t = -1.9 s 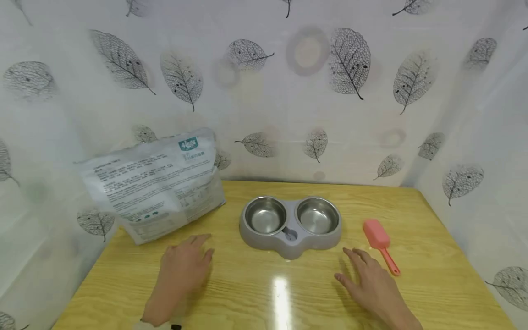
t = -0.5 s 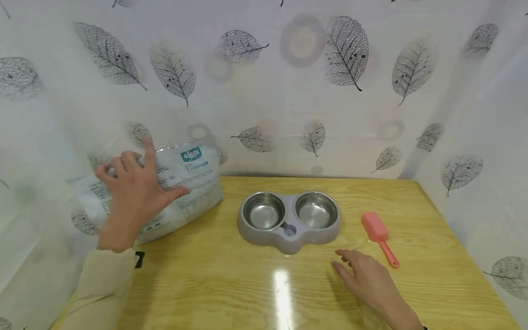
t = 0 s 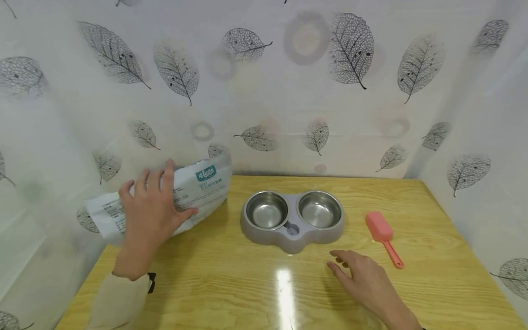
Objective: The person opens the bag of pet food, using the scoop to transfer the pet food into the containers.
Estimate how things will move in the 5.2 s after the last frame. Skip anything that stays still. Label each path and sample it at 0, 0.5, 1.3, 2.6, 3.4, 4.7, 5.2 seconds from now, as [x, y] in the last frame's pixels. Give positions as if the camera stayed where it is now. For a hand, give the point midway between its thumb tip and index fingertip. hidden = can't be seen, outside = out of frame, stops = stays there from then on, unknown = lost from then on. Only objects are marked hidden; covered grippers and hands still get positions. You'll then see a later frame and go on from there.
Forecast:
teal and white pet food bag: [163, 199] [175, 215] [179, 205] [189, 214] stops
left hand: [183, 188] [198, 216] [199, 215] [225, 242] [216, 249] [212, 236] [209, 241]
right hand: [329, 260] [323, 261] [317, 269] [233, 245] [226, 241] [236, 253] [243, 236]

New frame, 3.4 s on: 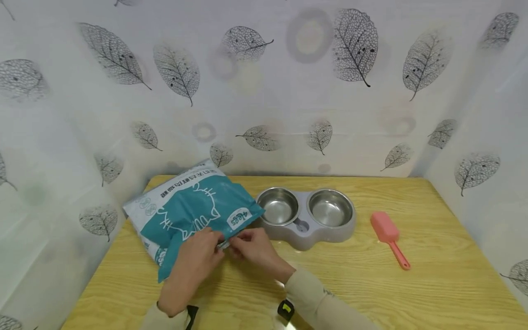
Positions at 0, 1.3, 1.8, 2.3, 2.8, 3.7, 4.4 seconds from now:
left hand: [219, 251] [214, 238] [212, 243] [206, 233] [210, 233] [203, 227] [195, 196]
right hand: [228, 243] [238, 255] [246, 238] [249, 245] [250, 237] [257, 241] [254, 242]

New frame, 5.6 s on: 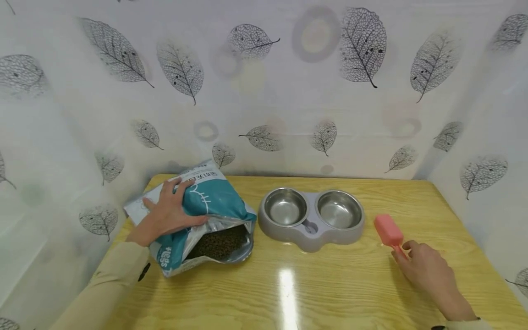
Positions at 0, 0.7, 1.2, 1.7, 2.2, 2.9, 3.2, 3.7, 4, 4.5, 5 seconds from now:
pink plastic scoop: [393, 237] [397, 237] [366, 224] [271, 257] [254, 254] [245, 249] [245, 247] [252, 249] [254, 245] [273, 221] [301, 205]
right hand: [400, 250] [408, 252] [368, 241] [281, 268] [261, 264] [250, 259] [249, 258] [260, 261] [266, 257] [283, 236] [307, 217]

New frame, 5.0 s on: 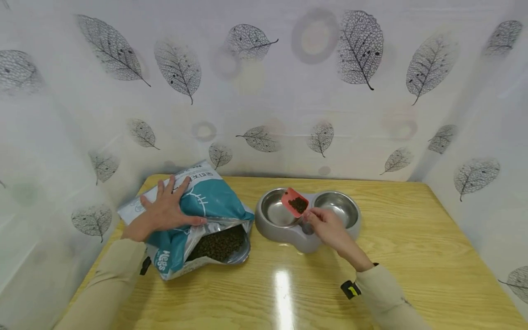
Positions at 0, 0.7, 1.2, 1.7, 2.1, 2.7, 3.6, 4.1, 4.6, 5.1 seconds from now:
pink plastic scoop: [298, 205] [297, 208] [299, 203] [270, 236] [255, 256] [247, 254] [243, 248] [252, 228] [261, 225] [297, 207]
right hand: [304, 218] [304, 220] [305, 217] [282, 246] [263, 263] [255, 260] [254, 258] [265, 241] [274, 237] [307, 218]

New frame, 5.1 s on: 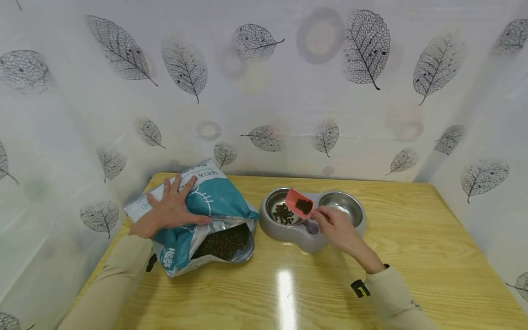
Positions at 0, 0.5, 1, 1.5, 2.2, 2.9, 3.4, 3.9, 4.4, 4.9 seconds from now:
pink plastic scoop: [302, 206] [306, 205] [305, 201] [276, 222] [246, 250] [244, 250] [244, 249] [247, 232] [271, 215] [297, 206]
right hand: [312, 217] [312, 217] [314, 213] [286, 232] [253, 256] [249, 258] [254, 257] [260, 245] [278, 227] [302, 217]

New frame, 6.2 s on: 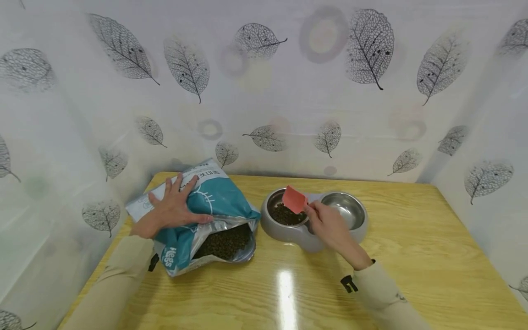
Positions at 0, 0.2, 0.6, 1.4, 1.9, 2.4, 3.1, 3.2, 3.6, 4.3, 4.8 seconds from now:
pink plastic scoop: [298, 203] [285, 215] [262, 246] [247, 250] [249, 249] [245, 248] [247, 244] [248, 240] [260, 220] [288, 202] [303, 206]
right hand: [305, 214] [298, 228] [274, 252] [253, 255] [257, 255] [252, 254] [261, 252] [262, 250] [274, 235] [297, 217] [309, 217]

